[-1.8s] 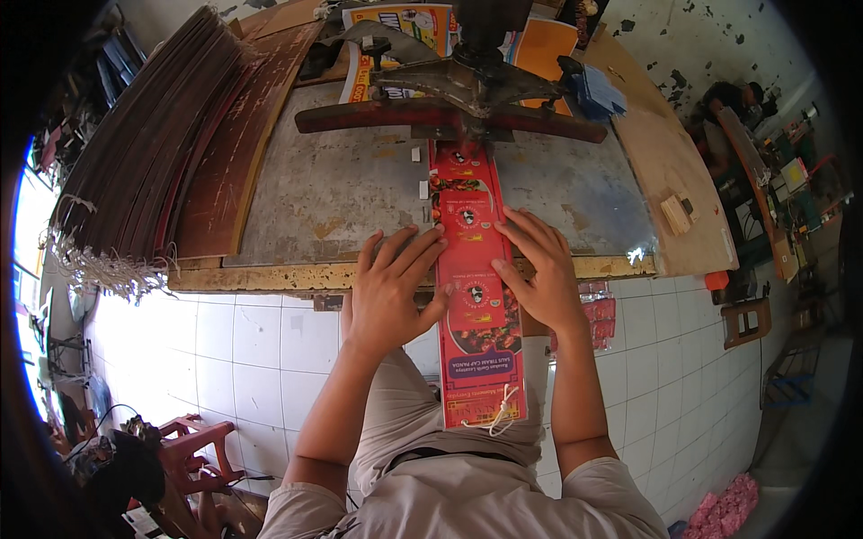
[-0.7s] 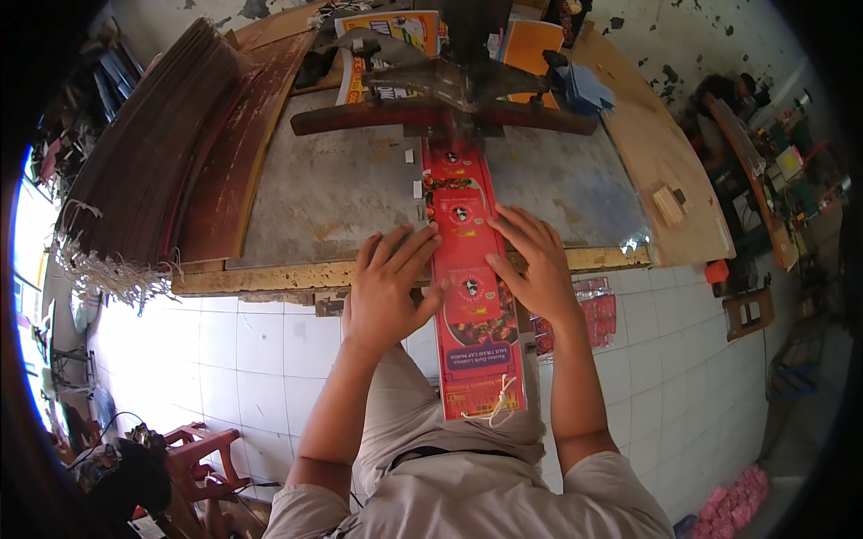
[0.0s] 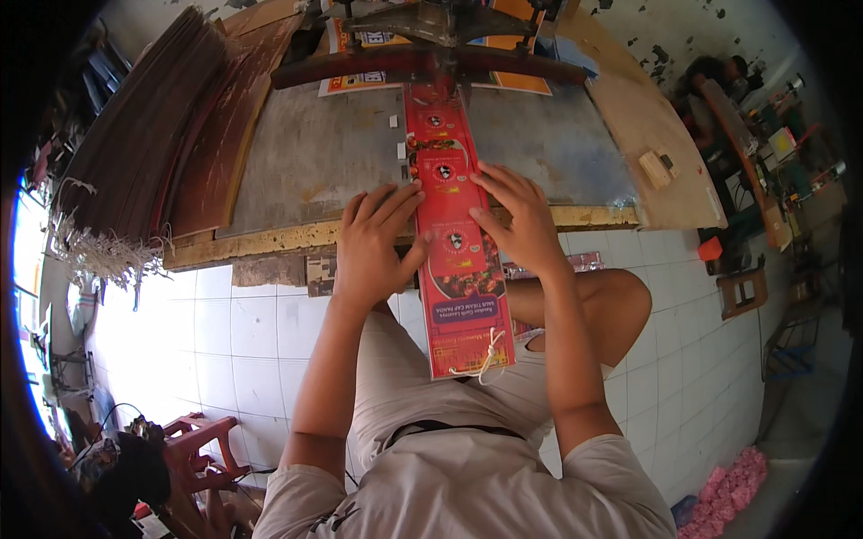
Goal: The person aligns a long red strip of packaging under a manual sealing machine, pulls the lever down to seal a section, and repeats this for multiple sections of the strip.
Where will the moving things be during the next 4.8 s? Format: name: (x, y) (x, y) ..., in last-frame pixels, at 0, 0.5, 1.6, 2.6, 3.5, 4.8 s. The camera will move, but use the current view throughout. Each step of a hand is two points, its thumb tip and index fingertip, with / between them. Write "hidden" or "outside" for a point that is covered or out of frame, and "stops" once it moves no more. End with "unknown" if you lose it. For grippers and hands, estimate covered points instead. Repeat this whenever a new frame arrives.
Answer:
wooden jig block with metal plate: (655, 167) (655, 167) (655, 167) (655, 167) (624, 158) (523, 192)
left hand: (423, 235)/(418, 194) (420, 230)/(419, 190) (419, 234)/(420, 194) (423, 293)/(437, 257) (589, 475)/(581, 440) (364, 235)/(364, 215)
right hand: (472, 213)/(474, 178) (469, 209)/(473, 175) (472, 211)/(476, 178) (501, 207)/(503, 178) (632, 180)/(637, 159) (582, 177)/(591, 155)

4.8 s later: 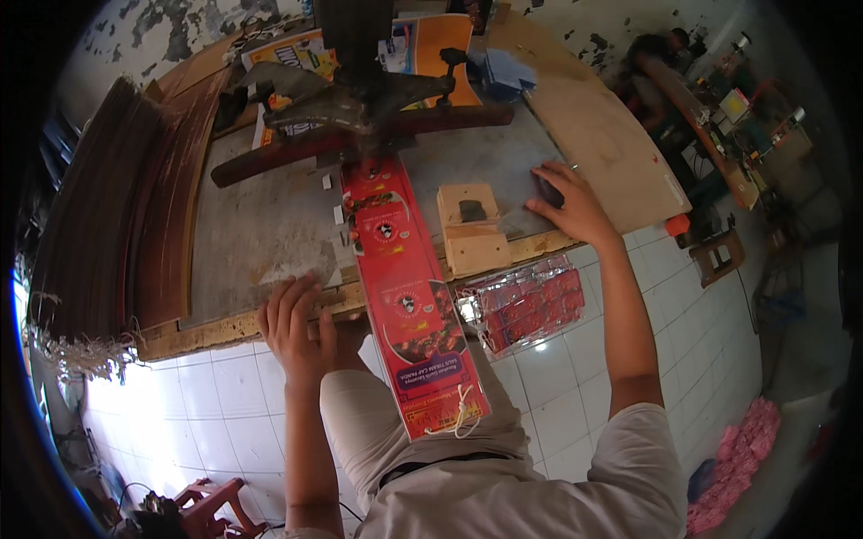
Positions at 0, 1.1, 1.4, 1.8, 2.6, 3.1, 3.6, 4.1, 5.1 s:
small clear plastic piece: hidden hidden hidden hidden (550, 201) (548, 172) (468, 157) (465, 163) (474, 212)
right hand: (534, 199)/(540, 173) (546, 197)/(548, 170) (550, 195)/(556, 168) (545, 209)/(552, 179) (542, 224)/(561, 202) (563, 154)/(559, 148) (500, 165)/(492, 162) (498, 178)/(494, 153) (477, 231)/(456, 189)

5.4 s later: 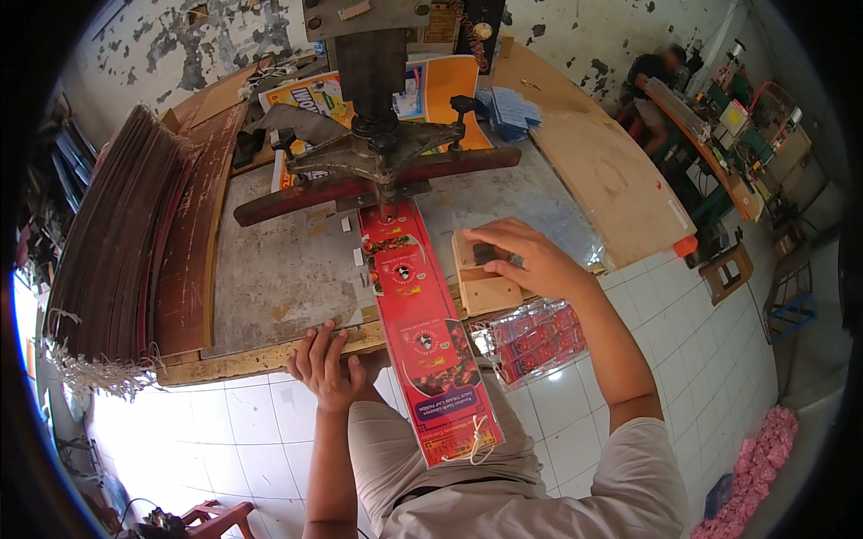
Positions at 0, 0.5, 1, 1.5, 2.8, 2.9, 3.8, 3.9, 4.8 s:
wooden jig block with metal plate: (484, 271) (484, 271) (483, 268) (421, 297) (389, 233) (389, 233) (407, 266) (436, 289) (578, 219)
left hand: (348, 353)/(338, 332) (348, 353)/(339, 331) (389, 349)/(378, 316) (392, 344)/(385, 310) (397, 349)/(387, 316) (397, 349)/(387, 316) (381, 358)/(372, 325) (376, 364)/(365, 333) (381, 360)/(364, 337)
right hand: (488, 270)/(465, 232) (489, 272)/(471, 235) (491, 316)/(484, 287) (448, 344)/(431, 315) (403, 261)/(399, 235) (403, 261)/(398, 235) (431, 309)/(426, 280) (464, 332)/(460, 305) (501, 305)/(496, 277)

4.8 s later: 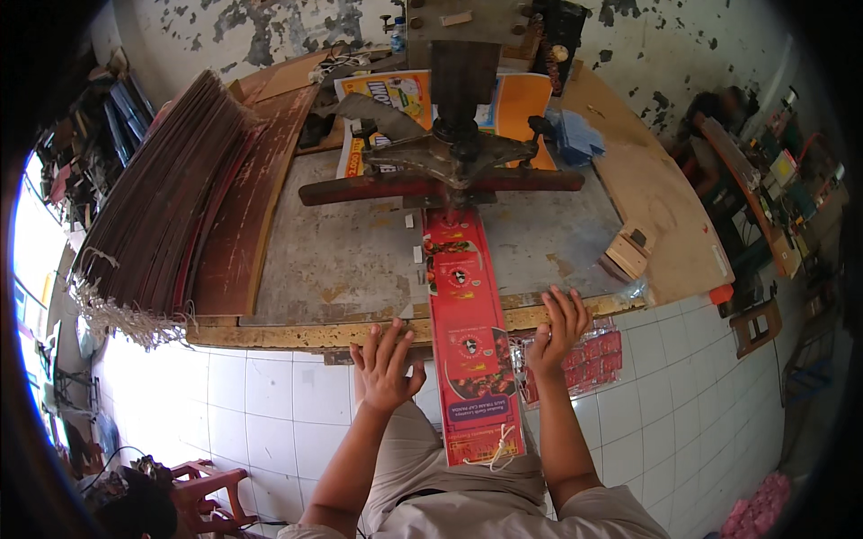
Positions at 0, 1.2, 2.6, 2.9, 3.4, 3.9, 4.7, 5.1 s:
long red printed packaging strip: (468, 327) (468, 327) (460, 286) stops
left hand: (418, 357)/(406, 332) (420, 358)/(412, 330) (438, 344)/(435, 302) stops
right hand: (544, 323)/(543, 295) (529, 358)/(534, 330) (470, 397)/(486, 322) (471, 397)/(486, 321) (469, 396)/(486, 321) (471, 396)/(487, 322) (471, 396)/(488, 321) (493, 387)/(498, 317)

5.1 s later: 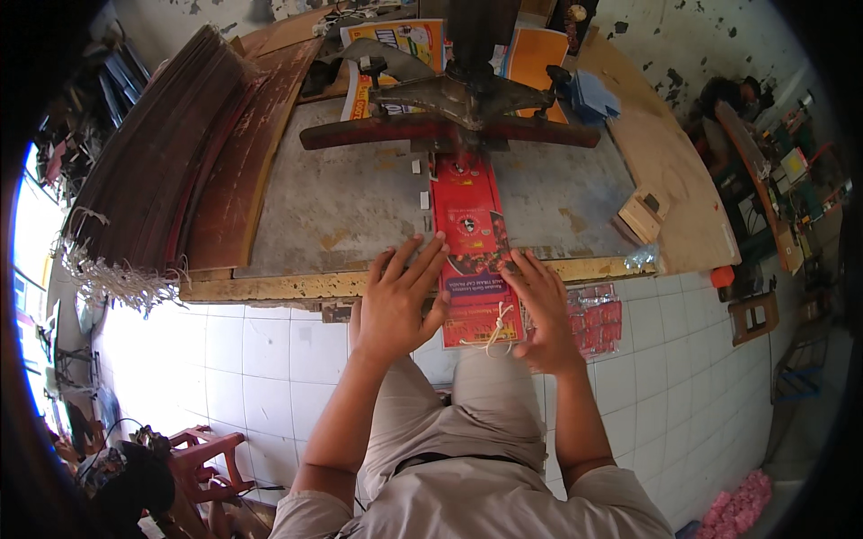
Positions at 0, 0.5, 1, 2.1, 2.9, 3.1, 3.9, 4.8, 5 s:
wooden jig block with metal plate: (643, 213) (639, 213) (548, 235) stops
small clear plastic piece: hidden hidden hidden (608, 209) (548, 214) (550, 216) stops
right hand: (500, 344)/(506, 270) (638, 232)/(646, 209) (551, 285)/(552, 251) (610, 212)/(618, 211) (558, 213)/(543, 203) (554, 222)/(542, 200) (544, 237)/(539, 205) stops

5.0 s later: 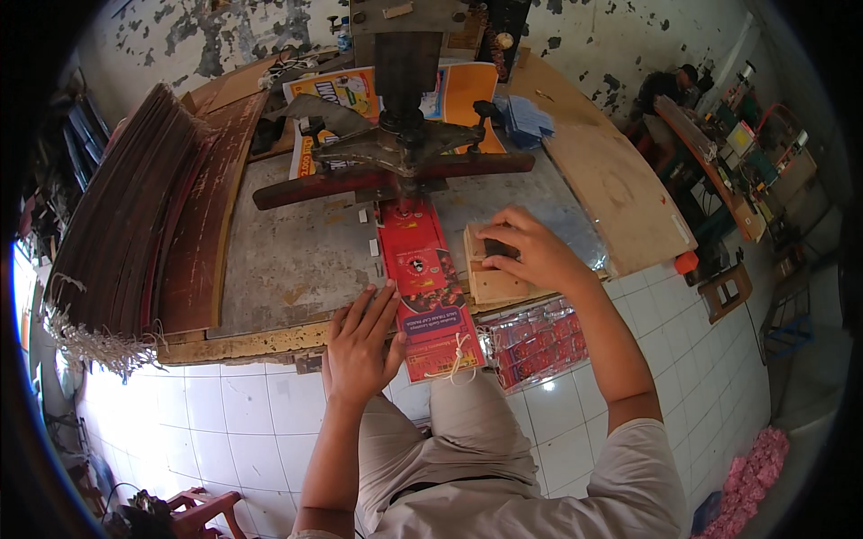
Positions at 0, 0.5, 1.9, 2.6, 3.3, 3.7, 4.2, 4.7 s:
wooden jig block with metal plate: (494, 263) (491, 262) (404, 220) (401, 225) (404, 225) (436, 281) (618, 220) (616, 222)
left hand: (397, 333)/(394, 297) (396, 333)/(393, 296) (401, 330)/(398, 294) (404, 335)/(400, 297) (404, 334)/(398, 296) (392, 348)/(385, 314) (394, 351)/(387, 320) (393, 354)/(385, 325)
right hand: (488, 264)/(483, 237) (495, 294)/(492, 266) (412, 253)/(407, 229) (413, 256)/(412, 231) (414, 255)/(417, 226) (458, 325)/(458, 291) (614, 233)/(624, 221) (496, 311)/(496, 284)

